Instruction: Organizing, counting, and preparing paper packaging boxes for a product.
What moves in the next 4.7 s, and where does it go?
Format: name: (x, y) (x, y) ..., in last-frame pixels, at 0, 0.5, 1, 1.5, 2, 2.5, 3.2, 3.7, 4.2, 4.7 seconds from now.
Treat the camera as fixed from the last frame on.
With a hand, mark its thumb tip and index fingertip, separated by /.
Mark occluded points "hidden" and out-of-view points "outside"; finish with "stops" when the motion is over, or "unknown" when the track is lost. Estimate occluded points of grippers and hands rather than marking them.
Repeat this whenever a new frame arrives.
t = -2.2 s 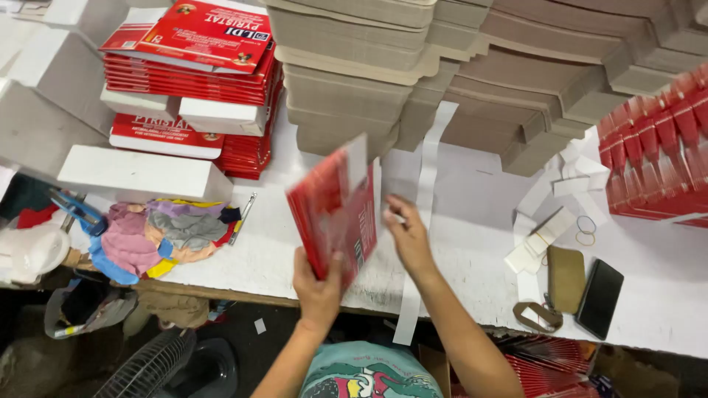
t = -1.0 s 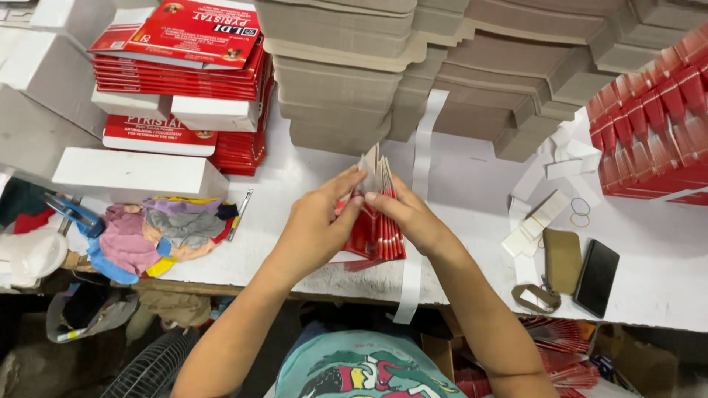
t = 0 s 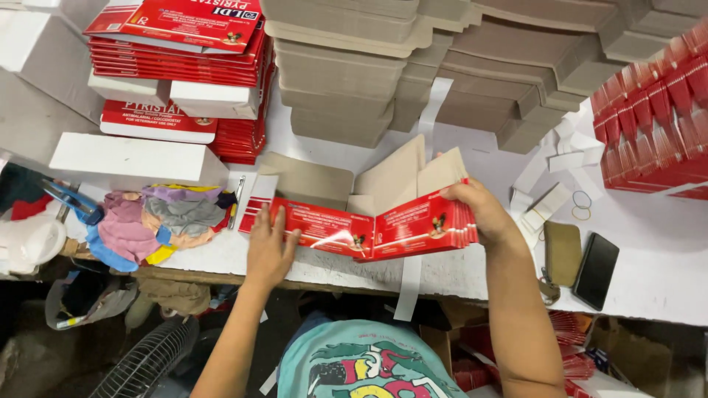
bunch of flat red cartons: (382, 216) (394, 214) (401, 210) (384, 210) (385, 210) (385, 207) (380, 210) (390, 207) stops
left hand: (299, 234)/(279, 207) (339, 240)/(348, 210) (397, 259)/(390, 194) (390, 207)/(365, 155) (354, 197)/(373, 158) (396, 220)/(385, 177) (361, 221)/(333, 162) (376, 221)/(384, 167) (377, 221)/(360, 171) (404, 239)/(384, 202)
right hand: (449, 191)/(436, 161) (465, 192)/(451, 164) (419, 182)/(412, 156) (398, 174)/(386, 156) (403, 177)/(399, 156) (400, 174)/(393, 150) (420, 177)/(420, 154) (401, 173)/(398, 149) (415, 172)/(413, 151) (407, 174)/(403, 153)

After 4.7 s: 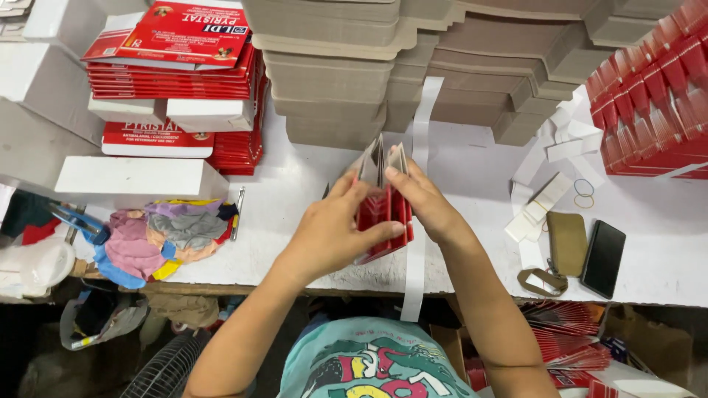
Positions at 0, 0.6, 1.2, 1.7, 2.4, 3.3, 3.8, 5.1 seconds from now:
bunch of flat red cartons: (383, 205) (390, 202) (376, 203) (387, 203) (369, 212) (336, 219) (366, 209) (361, 180)
left hand: (396, 232)/(375, 197) (357, 211)/(368, 153) (363, 214)/(347, 182) (403, 225)/(376, 182) (374, 198)/(350, 153) (353, 247)/(338, 223) (362, 243)/(350, 228) (361, 220)/(342, 198)
right hand: (395, 168)/(391, 148) (413, 166)/(406, 145) (409, 166)/(402, 143) (402, 165)/(395, 146) (385, 179)/(387, 156) (472, 272)/(482, 237) outside outside

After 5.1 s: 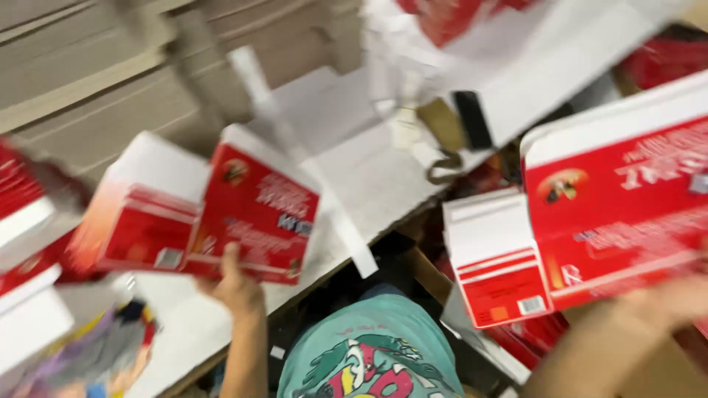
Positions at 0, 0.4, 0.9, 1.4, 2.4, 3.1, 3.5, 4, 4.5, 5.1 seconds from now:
bunch of flat red cartons: (205, 210) (120, 261) (119, 279) (135, 261) (166, 247) (136, 256) (129, 258) (140, 250) (162, 246) (204, 221)
bunch of flat red cartons: (597, 216) (198, 207) (173, 261) (171, 274) (207, 228) (193, 233) (192, 232) (289, 171) (338, 162) (370, 140)
left hand: (233, 246)/(200, 238) (243, 273)/(206, 255) (211, 291)/(143, 291) (212, 282)/(127, 286) (184, 259)/(206, 234) (201, 236)/(175, 208) (163, 244)/(168, 201) (91, 307)/(67, 266) (244, 203)/(241, 186) (359, 147)/(329, 103)
right hand: (707, 202)/outside (274, 224)/(262, 229) (259, 239)/(263, 215) (245, 189)/(234, 199) (195, 216)/(179, 168) (186, 210)/(170, 172) (184, 213)/(169, 172) (342, 124)/(317, 84) (356, 124)/(350, 85) (359, 118)/(347, 108)

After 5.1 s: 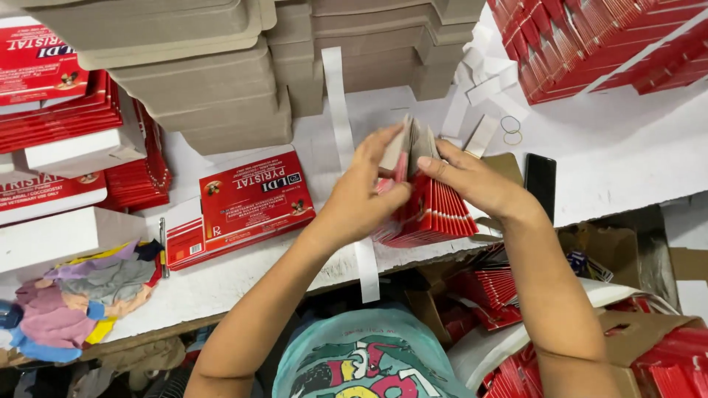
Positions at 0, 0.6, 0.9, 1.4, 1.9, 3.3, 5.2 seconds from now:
bunch of flat red cartons: (426, 193) (431, 190) (433, 191) (436, 188) (399, 196) (221, 239) (221, 239)
small bunch of flat red cartons: hidden hidden hidden hidden (452, 201) (413, 223) (381, 182)
bunch of flat red cartons: hidden hidden hidden hidden (691, 350) (691, 350) outside
left hand: (413, 191)/(400, 136) (430, 196)/(419, 157) (432, 201)/(410, 152) (452, 211)/(424, 143) (439, 242)/(362, 176) (426, 278)/(400, 182) (365, 204)/(362, 195)
right hand: (424, 161)/(416, 143) (420, 157)/(403, 141) (426, 155)/(409, 136) (426, 154)/(411, 136) (418, 188)/(419, 121) (413, 173)/(441, 133) outside

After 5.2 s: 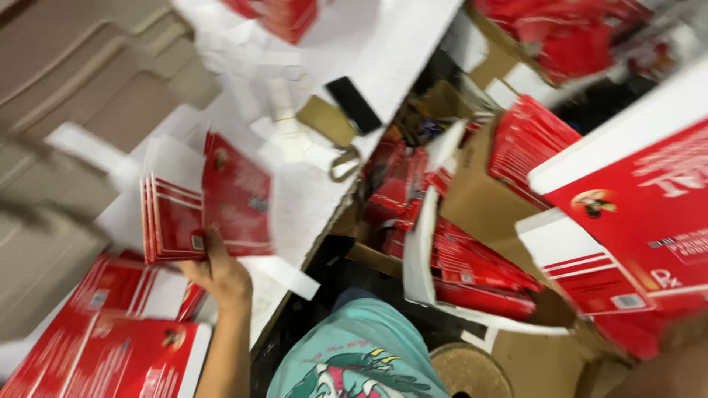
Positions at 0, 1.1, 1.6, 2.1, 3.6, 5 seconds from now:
small bunch of flat red cartons: (208, 199) (16, 259) (235, 223) (212, 165) (234, 171) (228, 158)
bunch of flat red cartons: (631, 216) (160, 206) (239, 244) (217, 197) (239, 164) (239, 152)
left hand: (212, 230)/(201, 225) (155, 246)/(85, 270) (274, 275)/(180, 260) (225, 227)/(158, 194) (242, 164)/(212, 143) (267, 162)/(236, 131)
right hand: outside/(695, 186) (278, 228)/(268, 234) (305, 189)/(289, 152) (313, 175)/(302, 138) (245, 142)/(232, 102) (251, 128)/(232, 102)

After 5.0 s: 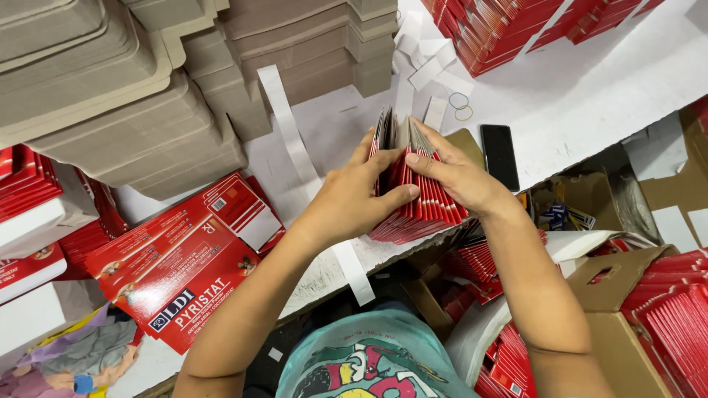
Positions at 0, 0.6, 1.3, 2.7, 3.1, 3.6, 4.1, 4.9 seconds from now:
small bunch of flat red cartons: (383, 171) (384, 176) (219, 218) (184, 262) (177, 252) stops
bunch of flat red cartons: (420, 190) (423, 191) (403, 195) (397, 205) (393, 203) (402, 199) (408, 194) (408, 195)
left hand: (415, 193)/(399, 151) (402, 194)/(398, 142) (118, 297)/(100, 253) (207, 322)/(195, 272) (372, 204)/(367, 169) (411, 195)/(380, 144) (430, 206)/(408, 166) (399, 160)/(414, 148)
right hand: (411, 154)/(403, 122) (416, 156)/(414, 121) (428, 167)/(416, 113) (429, 176)/(422, 127) (405, 171)/(417, 127) (422, 168)/(400, 154) (421, 166)/(401, 152) (422, 165)/(400, 147)

